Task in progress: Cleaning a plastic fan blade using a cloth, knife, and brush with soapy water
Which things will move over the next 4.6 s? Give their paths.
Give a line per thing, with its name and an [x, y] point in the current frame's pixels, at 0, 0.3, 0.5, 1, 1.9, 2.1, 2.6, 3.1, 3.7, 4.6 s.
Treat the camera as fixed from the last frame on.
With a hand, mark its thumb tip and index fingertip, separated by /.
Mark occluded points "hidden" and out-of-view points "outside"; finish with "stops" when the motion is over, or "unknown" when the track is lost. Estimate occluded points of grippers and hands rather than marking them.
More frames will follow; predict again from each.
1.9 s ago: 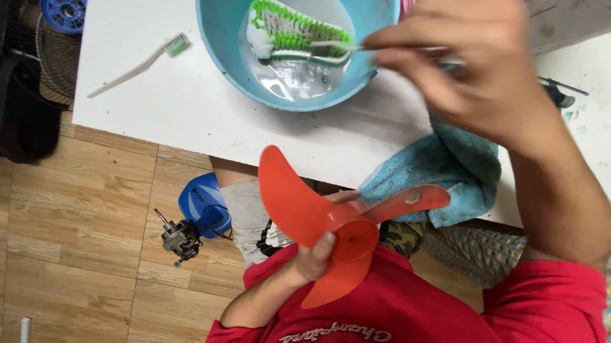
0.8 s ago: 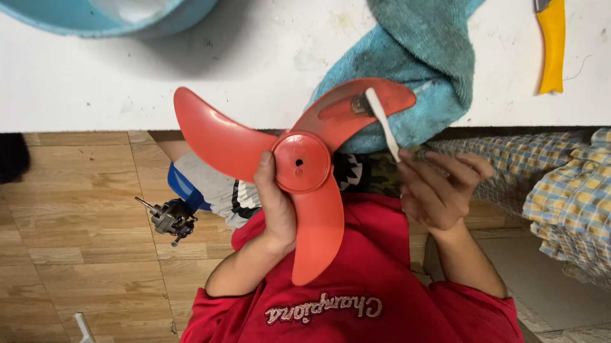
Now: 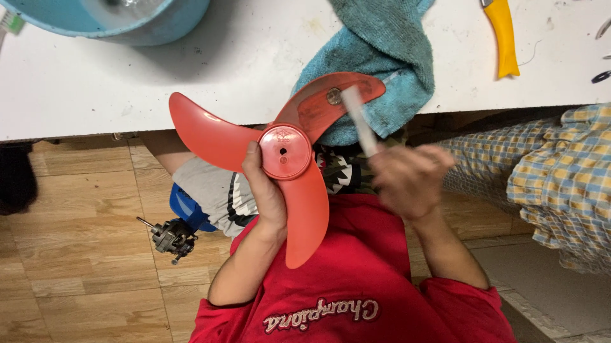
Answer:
white toothbrush with dark bristles: [365, 131] [324, 127] [384, 110] [351, 114] [310, 132] [338, 135] [334, 134] [324, 139] [329, 129] [374, 114]
left hand: [258, 142]/[282, 142] [260, 144]/[283, 142] [257, 144]/[285, 144] [255, 141]/[279, 140] [254, 136]/[272, 141] [248, 137]/[267, 141] [252, 136]/[269, 142] stops
right hand: [373, 167]/[371, 158] [331, 174]/[326, 163] [398, 149]/[395, 146] [377, 160]/[366, 148] [352, 162]/[335, 157] [381, 158]/[367, 156] [370, 167]/[355, 158] [349, 185]/[341, 185] [350, 177]/[340, 173] [388, 164]/[378, 154]

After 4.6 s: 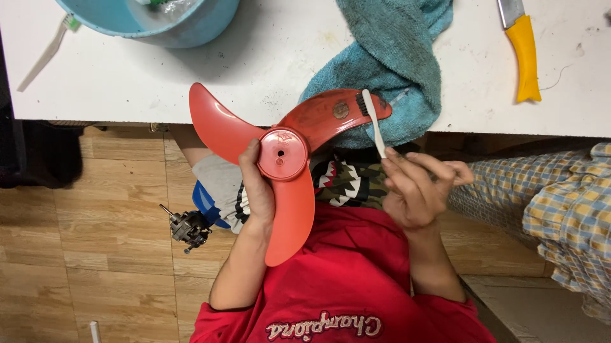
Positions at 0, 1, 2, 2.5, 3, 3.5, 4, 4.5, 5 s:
white toothbrush with dark bristles: [376, 130] [153, 12] [153, 12] [153, 12] hidden hidden hidden hidden hidden
knife with yellow handle: [517, 26] [517, 26] [396, 149] [399, 156] [402, 162] [410, 150] [390, 162] [386, 166] [387, 166]
left hand: [260, 138]/[277, 143] [258, 145]/[278, 148] [268, 143]/[284, 148] [271, 141]/[284, 146] [260, 145]/[289, 146] [259, 147]/[287, 146] [258, 146]/[285, 146] [259, 146]/[286, 146] [264, 141]/[279, 149]

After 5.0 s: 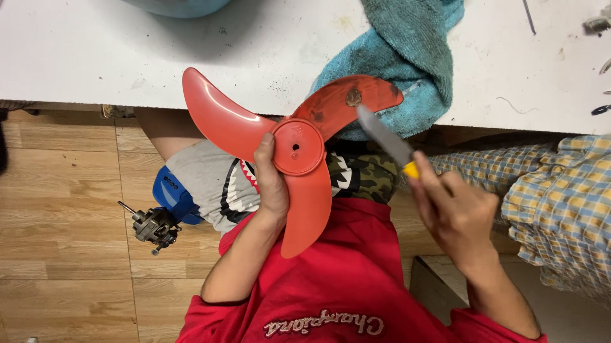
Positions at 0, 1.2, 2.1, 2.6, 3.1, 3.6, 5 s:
knife with yellow handle: [405, 158] [392, 166] [401, 158] [389, 168] [399, 159] [392, 170] [391, 168]
left hand: [276, 131]/[292, 140] [275, 131]/[290, 140] [264, 138]/[290, 135] [262, 138]/[289, 126] [262, 137]/[292, 134] [263, 137]/[291, 131] [261, 137]/[290, 130]
right hand: [415, 173]/[415, 155] [405, 178]/[403, 158] [405, 177]/[411, 158] [400, 181]/[404, 164] [403, 177]/[410, 160] [400, 183]/[406, 164] [398, 181]/[407, 161]

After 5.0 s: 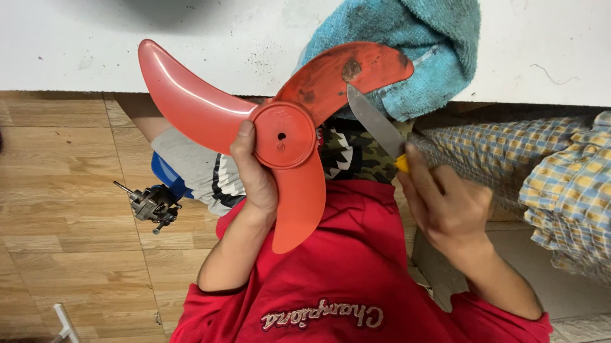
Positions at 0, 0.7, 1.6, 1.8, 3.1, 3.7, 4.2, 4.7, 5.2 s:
knife with yellow handle: [398, 151] [409, 139] [400, 146] [412, 137] [389, 147] [402, 135] [384, 151] [397, 139] [395, 138]

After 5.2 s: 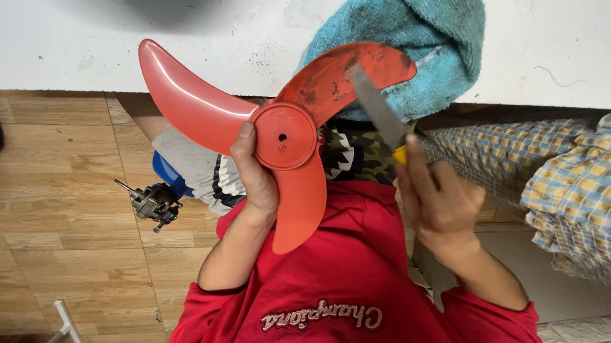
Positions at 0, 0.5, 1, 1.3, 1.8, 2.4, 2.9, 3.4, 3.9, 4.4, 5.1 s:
knife with yellow handle: [397, 139] [386, 149] [403, 134] [387, 147] [403, 135] [401, 142] [401, 141] [379, 162] [395, 149] [403, 146] [410, 140]
right hand: [403, 161]/[413, 141] [393, 164]/[405, 146] [400, 162]/[412, 140] [397, 164]/[408, 145] [401, 163]/[412, 144] [402, 166]/[411, 145] [402, 162]/[415, 143] [391, 179]/[392, 162] [402, 169]/[404, 150] [405, 169]/[408, 148] [411, 164]/[422, 144]

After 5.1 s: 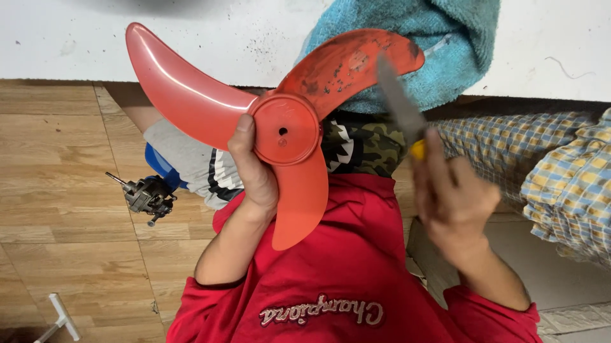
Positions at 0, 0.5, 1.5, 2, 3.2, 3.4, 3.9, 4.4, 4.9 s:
knife with yellow handle: [415, 133] [403, 146] [407, 141] [397, 148] [400, 144] [397, 149] [411, 135] [402, 144] [405, 139]
right hand: [415, 158]/[427, 138] [408, 164]/[420, 147] [407, 164]/[418, 146] [407, 162]/[419, 142] [407, 161]/[419, 140] [403, 161]/[417, 142] [413, 154]/[423, 139] [404, 164]/[414, 145] [408, 158]/[424, 140]

